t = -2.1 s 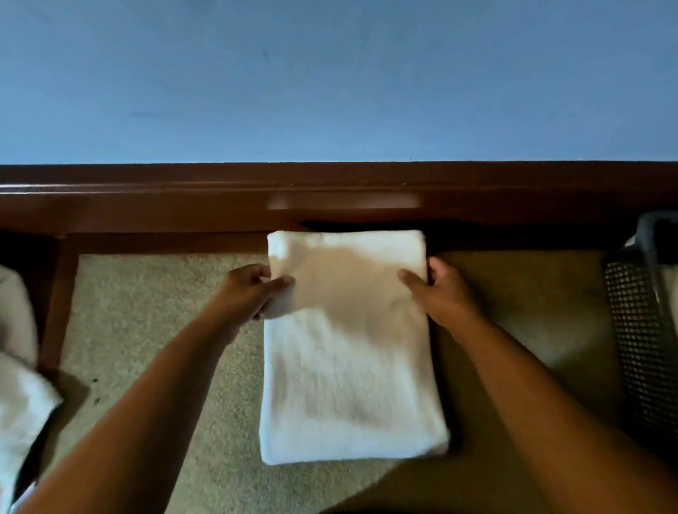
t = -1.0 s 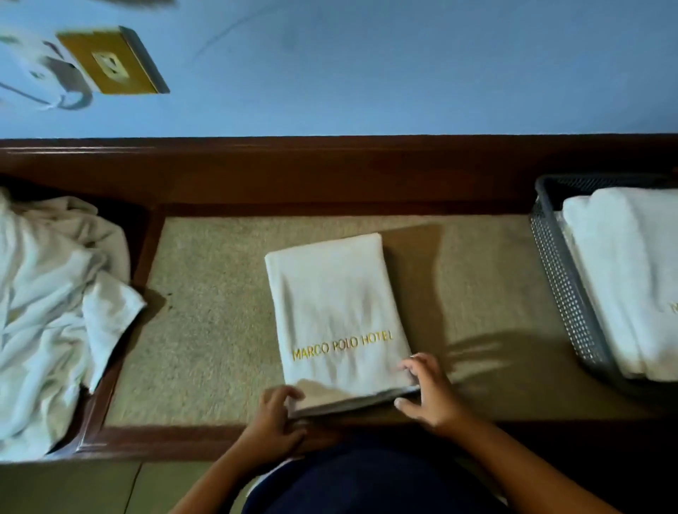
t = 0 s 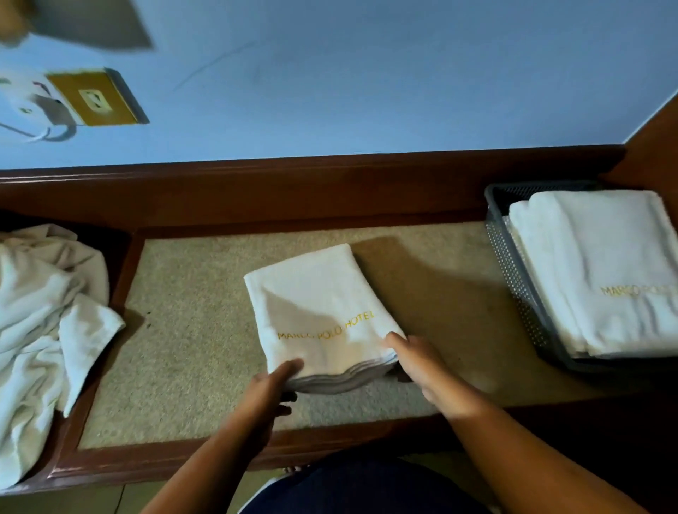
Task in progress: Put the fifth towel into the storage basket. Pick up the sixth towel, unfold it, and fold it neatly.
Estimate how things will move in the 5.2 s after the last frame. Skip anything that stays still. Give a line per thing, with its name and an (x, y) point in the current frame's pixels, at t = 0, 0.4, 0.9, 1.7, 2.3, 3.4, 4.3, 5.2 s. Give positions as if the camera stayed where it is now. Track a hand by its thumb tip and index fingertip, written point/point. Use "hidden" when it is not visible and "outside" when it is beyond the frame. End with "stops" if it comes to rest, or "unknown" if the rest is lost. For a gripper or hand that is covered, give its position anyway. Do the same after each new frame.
white towel with gold hotel lettering: (321, 318) (459, 302) outside (637, 262) stops
left hand: (306, 363)/(303, 374) (450, 263)/(451, 274) outside (564, 303)/(558, 292) (273, 355)/(270, 351) outside outside outside
right hand: (386, 340)/(384, 354) (549, 255)/(538, 267) outside (615, 319)/(627, 305) (373, 329)/(366, 319) outside outside outside

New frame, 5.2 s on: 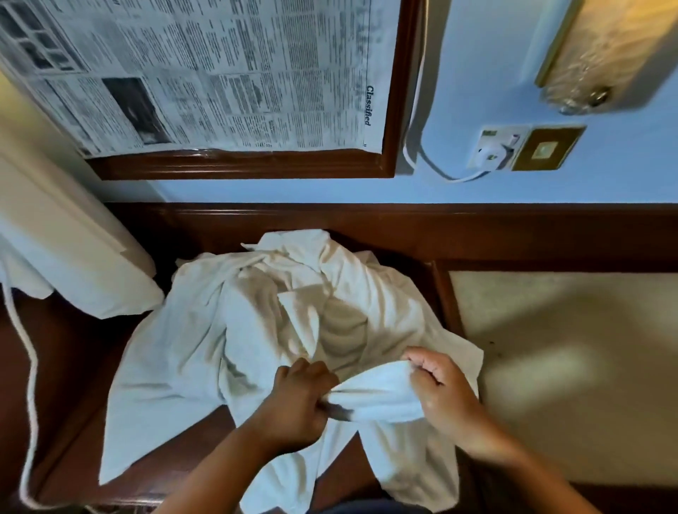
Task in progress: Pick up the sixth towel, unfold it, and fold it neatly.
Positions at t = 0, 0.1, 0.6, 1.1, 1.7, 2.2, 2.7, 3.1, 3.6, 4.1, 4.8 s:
white towel with gold hotel lettering: (318, 371) (328, 375) (367, 513) outside outside outside hidden hidden hidden hidden hidden
left hand: (316, 408)/(337, 391) (323, 421)/(334, 406) outside outside outside outside outside outside outside outside outside
right hand: (413, 375)/(417, 388) (445, 379)/(446, 389) (458, 450)/(482, 469) outside outside outside outside outside outside outside outside

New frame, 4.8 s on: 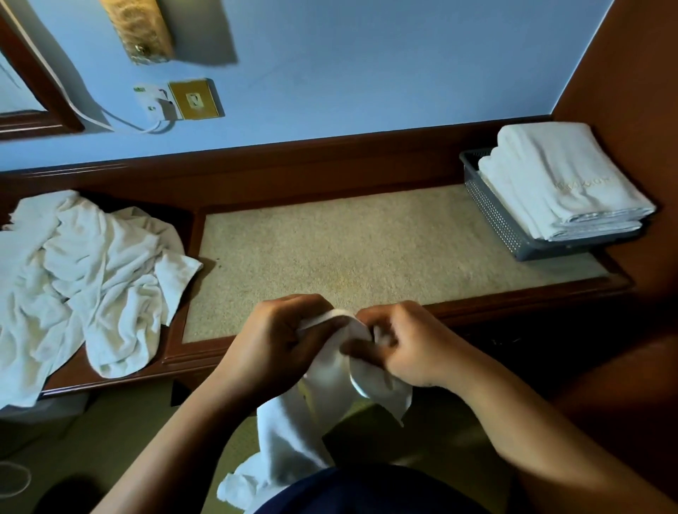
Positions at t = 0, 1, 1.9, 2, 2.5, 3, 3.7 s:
white towel with gold hotel lettering: (312, 403) (375, 382) (338, 390) (351, 368) (318, 383) (354, 384) (350, 390)
left hand: (340, 314)/(335, 326) (339, 331)/(340, 324) (360, 311)/(379, 308) (371, 300)/(367, 300) (324, 312)/(325, 310) (247, 313)/(255, 302) (320, 340)/(328, 361)
right hand: (338, 349)/(341, 336) (423, 276)/(416, 264) (353, 350)/(354, 323) (386, 307)/(392, 321) (373, 363)/(373, 304) (381, 371)/(396, 365) (383, 336)/(378, 312)

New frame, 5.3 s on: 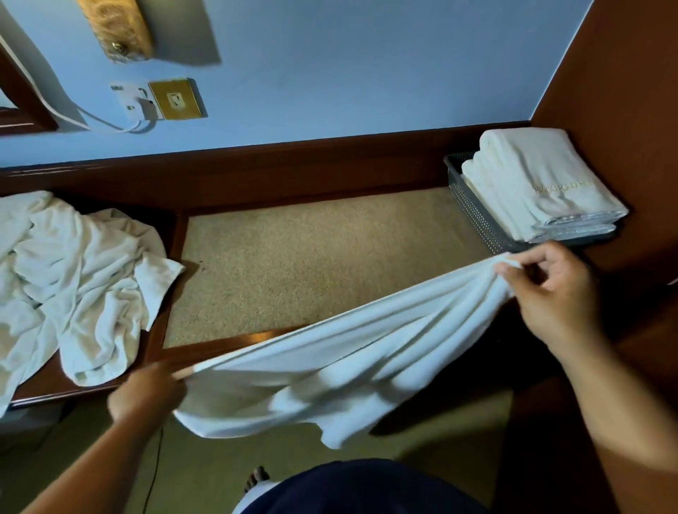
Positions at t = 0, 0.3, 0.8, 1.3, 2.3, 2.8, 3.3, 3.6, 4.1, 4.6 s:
white towel with gold hotel lettering: (344, 366) (321, 377) (311, 386) (303, 385) (346, 394) (331, 406) (312, 358) (313, 366) (307, 376) (332, 412)
left hand: (178, 382)/(171, 382) (138, 346)/(121, 367) (122, 361)/(117, 384) (99, 350)/(93, 368) (311, 338)/(313, 327) (312, 336)/(320, 335) (177, 248)/(195, 250) (125, 268)/(137, 268) (253, 316)/(281, 312) (316, 313)/(334, 283)
right hand: (498, 266)/(509, 264) (505, 315)/(508, 309) (479, 339)/(476, 338) (468, 334)/(471, 337) (351, 337)/(356, 354) (332, 349)/(343, 340) (414, 384)/(436, 383) (462, 378)/(485, 381) (419, 372)/(429, 350) (375, 345)/(351, 334)

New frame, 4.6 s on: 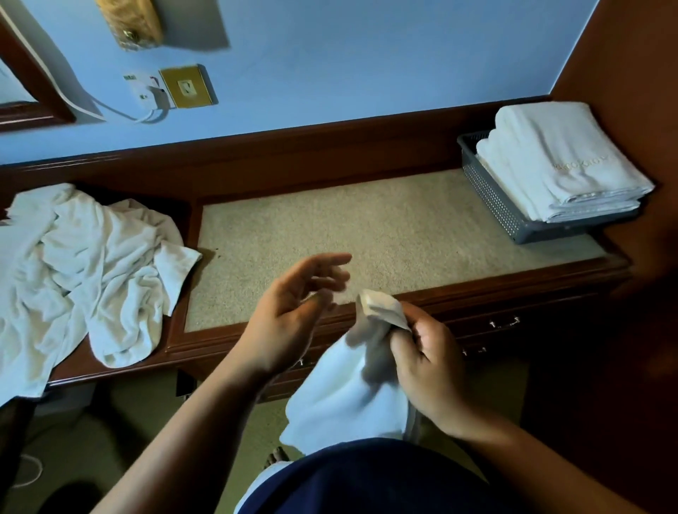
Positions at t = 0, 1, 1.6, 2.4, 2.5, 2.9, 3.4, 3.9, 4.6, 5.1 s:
white towel with gold hotel lettering: (350, 387) (386, 394) (395, 346) (353, 356) (346, 340) (321, 250) (320, 238) (322, 253) (323, 264) (325, 264)
left hand: (332, 294)/(348, 264) (412, 335)/(406, 338) (328, 410)/(322, 419) (139, 364)/(142, 353) (139, 332)/(143, 324) (158, 185)/(153, 189) (194, 166)/(188, 161) (215, 197)/(212, 201) (319, 290)/(319, 275) (353, 311)/(349, 300)
right hand: (390, 323)/(366, 312) (434, 320)/(417, 321) (457, 225)/(441, 239) (475, 302)/(508, 313) (473, 273)/(507, 285) (449, 145)/(459, 140) (419, 122)/(424, 123) (404, 172)/(407, 175) (426, 275)/(438, 264) (451, 275)/(465, 280)

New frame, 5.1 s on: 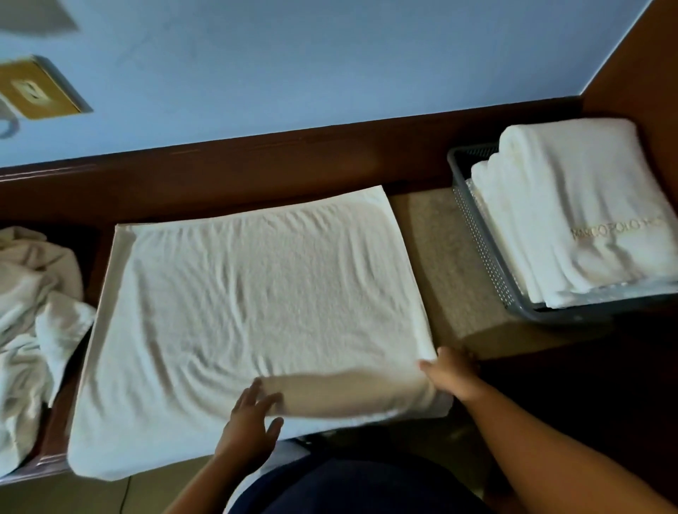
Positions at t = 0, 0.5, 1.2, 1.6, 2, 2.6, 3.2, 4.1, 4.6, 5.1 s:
white towel with gold hotel lettering: (260, 329) (266, 328) (274, 321) (259, 304) (224, 319) (240, 319) (314, 318) (311, 337) (312, 325) (314, 316)
left hand: (281, 416)/(281, 392) (303, 434)/(294, 396) (155, 438)/(136, 421) (86, 440)/(61, 433) (89, 412)/(72, 417) (110, 459)/(110, 454) (282, 479)/(282, 473) (220, 512)/(218, 500) outside (223, 412)/(220, 394)
right hand: (416, 360)/(435, 360) (439, 372)/(454, 362) (311, 389)/(304, 360) (188, 399)/(173, 371) (128, 331)/(111, 311) (131, 256)/(134, 259) (317, 261)/(302, 239) (294, 423)/(312, 418) (324, 491)/(327, 479) (415, 377)/(450, 368)

